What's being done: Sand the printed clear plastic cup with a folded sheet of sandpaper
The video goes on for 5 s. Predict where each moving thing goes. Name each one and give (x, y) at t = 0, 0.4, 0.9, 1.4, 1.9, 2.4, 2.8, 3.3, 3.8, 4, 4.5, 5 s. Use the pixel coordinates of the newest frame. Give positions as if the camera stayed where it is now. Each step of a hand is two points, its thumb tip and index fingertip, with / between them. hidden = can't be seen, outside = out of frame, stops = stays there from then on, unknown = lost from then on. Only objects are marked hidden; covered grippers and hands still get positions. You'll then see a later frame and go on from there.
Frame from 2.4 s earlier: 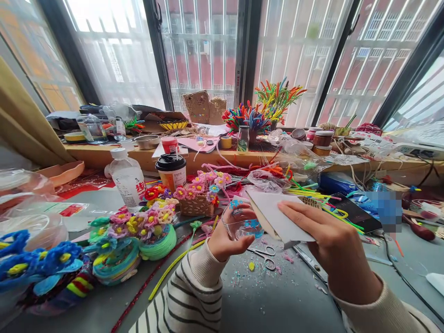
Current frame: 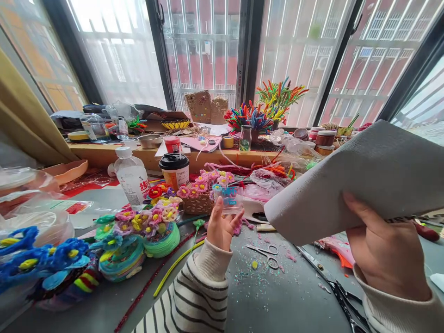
clear plastic cup with blue print: (227, 197) (225, 198) (227, 200) (241, 206) (247, 200) (249, 203) (239, 198) (237, 200) (244, 204) (248, 205) (247, 207) (239, 203)
folded sheet of sandpaper: (354, 185) (339, 189) (310, 212) (361, 188) (309, 195) (298, 200) (299, 203) (310, 202) (308, 201) (300, 200) (293, 196) (282, 208)
left hand: (221, 198)/(225, 195) (221, 197)/(220, 198) (242, 206)/(211, 192) (219, 198)/(246, 201) (248, 212)/(233, 191) (254, 216)/(232, 193) (240, 204)/(231, 192) (227, 198)/(235, 195) (231, 202)/(234, 192) (234, 204)/(242, 199) (254, 221)/(247, 202) (252, 214)/(233, 196)
right hand: (349, 190)/(353, 181) (334, 191)/(341, 185) (322, 197)/(319, 190) (337, 201)/(355, 185) (311, 202)/(305, 190) (302, 205)/(296, 196) (301, 204)/(299, 202) (308, 201)/(305, 201) (305, 203)/(303, 200) (303, 205)/(294, 193) (307, 209)/(291, 192) (300, 215)/(281, 198)

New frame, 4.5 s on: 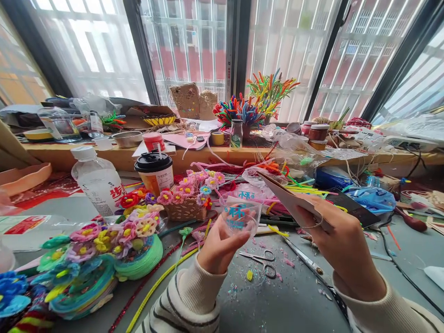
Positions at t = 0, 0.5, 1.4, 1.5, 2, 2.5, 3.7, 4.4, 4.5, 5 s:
clear plastic cup with blue print: (240, 216) (230, 212) (237, 216) (232, 216) (226, 213) (225, 215) (236, 218) (228, 218) (233, 220) (230, 214)
folded sheet of sandpaper: (291, 201) (280, 216) (287, 209) (289, 223) (290, 224) (289, 232) (285, 213) (284, 230) (288, 223) (287, 222)
left hand: (248, 235)/(240, 209) (245, 225)/(224, 203) (252, 232)/(229, 205) (252, 233)/(231, 206) (244, 227)/(226, 206) (246, 232)/(230, 206) (248, 240)/(233, 207) (249, 235)/(230, 206) (249, 236)/(231, 206) (245, 233)/(225, 204)
right hand: (308, 215)/(290, 196) (301, 223)/(279, 204) (305, 222)/(284, 202) (303, 223)/(282, 204) (304, 225)/(283, 208) (304, 226)/(284, 209) (307, 220)/(290, 204) (300, 234)/(283, 216) (301, 235)/(282, 216) (294, 235)/(276, 216)

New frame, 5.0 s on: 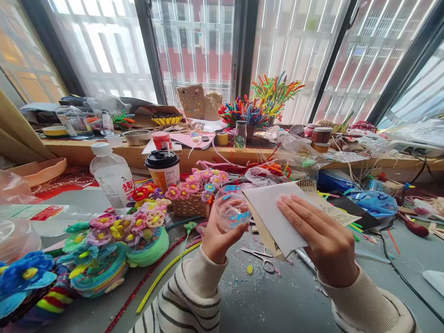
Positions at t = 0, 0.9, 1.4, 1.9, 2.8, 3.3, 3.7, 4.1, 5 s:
clear plastic cup with blue print: (232, 208) (230, 210) (231, 208) (234, 210) (238, 216) (236, 218) (243, 219) (238, 213) (237, 202)
folded sheet of sandpaper: (286, 216) (270, 213) (279, 218) (285, 216) (277, 215) (275, 220) (282, 206) (300, 198) (300, 199)
left hand: (247, 225)/(229, 199) (244, 222)/(221, 197) (248, 222)/(225, 200) (250, 227)/(232, 203) (248, 229)/(239, 207) (248, 228)/(240, 209) (246, 228)/(243, 211) (220, 209)/(249, 214) (232, 212)/(224, 194)
right hand: (293, 228)/(276, 210) (288, 232)/(269, 211) (302, 221)/(281, 201) (300, 219)/(279, 202) (307, 220)/(283, 203) (302, 219)/(281, 203) (312, 218)/(285, 198) (313, 210)/(300, 189) (311, 209)/(300, 188)

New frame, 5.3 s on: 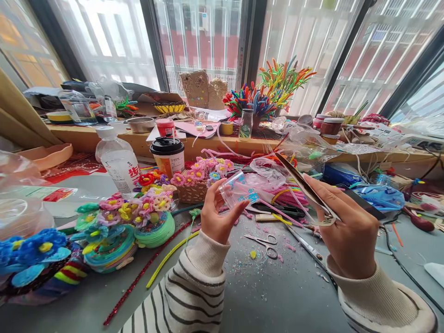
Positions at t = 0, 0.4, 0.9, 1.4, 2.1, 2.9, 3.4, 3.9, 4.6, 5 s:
clear plastic cup with blue print: (238, 191) (237, 191) (246, 193) (248, 193) (253, 197) (254, 213) (258, 221) (261, 224) (263, 227) (267, 228)
folded sheet of sandpaper: (307, 190) (306, 190) (300, 186) (295, 189) (288, 194) (286, 215) (284, 215) (281, 217) (284, 216) (282, 201)
left hand: (247, 201)/(225, 181) (242, 197)/(222, 178) (226, 192)/(228, 178) (241, 200)/(236, 178) (252, 213)/(240, 182) (250, 214)/(253, 192) (253, 216)/(258, 196) (255, 221)/(258, 199) (259, 223)/(262, 201) (258, 222)/(262, 202)
right hand: (318, 200)/(310, 179) (316, 200)/(307, 177) (313, 201)/(302, 179) (305, 202)/(294, 183) (307, 206)/(291, 185) (306, 213)/(291, 197) (306, 215)/(289, 197) (307, 215)/(288, 197) (304, 215)/(287, 197) (299, 214)/(285, 195)

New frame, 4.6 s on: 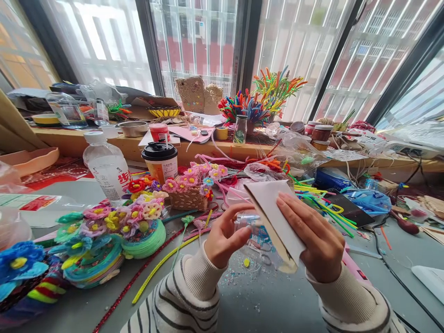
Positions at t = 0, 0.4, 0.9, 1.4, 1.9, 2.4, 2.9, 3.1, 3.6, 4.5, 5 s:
folded sheet of sandpaper: (276, 223) (275, 208) (274, 218) (275, 206) (279, 203) (275, 204) (281, 200) (272, 221) (270, 211) (269, 209) (269, 202)
left hand: (251, 231)/(255, 208) (250, 230)/(255, 209) (249, 230)/(254, 207) (250, 232)/(256, 210) (252, 233)/(256, 210) (252, 232)/(256, 210) (258, 237)/(260, 214) (255, 233)/(256, 211) (257, 235)/(259, 214) (255, 233)/(255, 214) (253, 231)/(254, 212)
right hand: (295, 222)/(279, 204) (291, 221)/(277, 202) (294, 220)/(280, 201) (292, 221)/(279, 201) (296, 215)/(283, 196) (292, 220)/(278, 199) (297, 215)/(284, 195) (288, 221)/(279, 201) (285, 221)/(276, 202) (284, 221)/(272, 200) (292, 219)/(275, 198)

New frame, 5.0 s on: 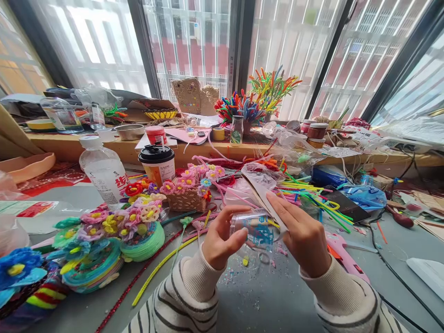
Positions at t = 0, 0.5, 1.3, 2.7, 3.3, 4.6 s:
clear plastic cup with blue print: (253, 232) (239, 210) (232, 200) (225, 208) (220, 200) (230, 214)
folded sheet of sandpaper: (265, 202) (285, 192) (279, 196) (302, 189) (298, 193) (289, 218)
left hand: (249, 231)/(250, 212) (208, 201)/(235, 197) (216, 199)/(222, 190) (213, 198)/(238, 193) (205, 194)/(231, 189) (217, 204)/(232, 200)
right hand: (288, 218)/(271, 197) (300, 209)/(289, 187) (292, 210)/(280, 191) (314, 201)/(304, 181) (309, 199)/(297, 182) (302, 223)/(286, 210)

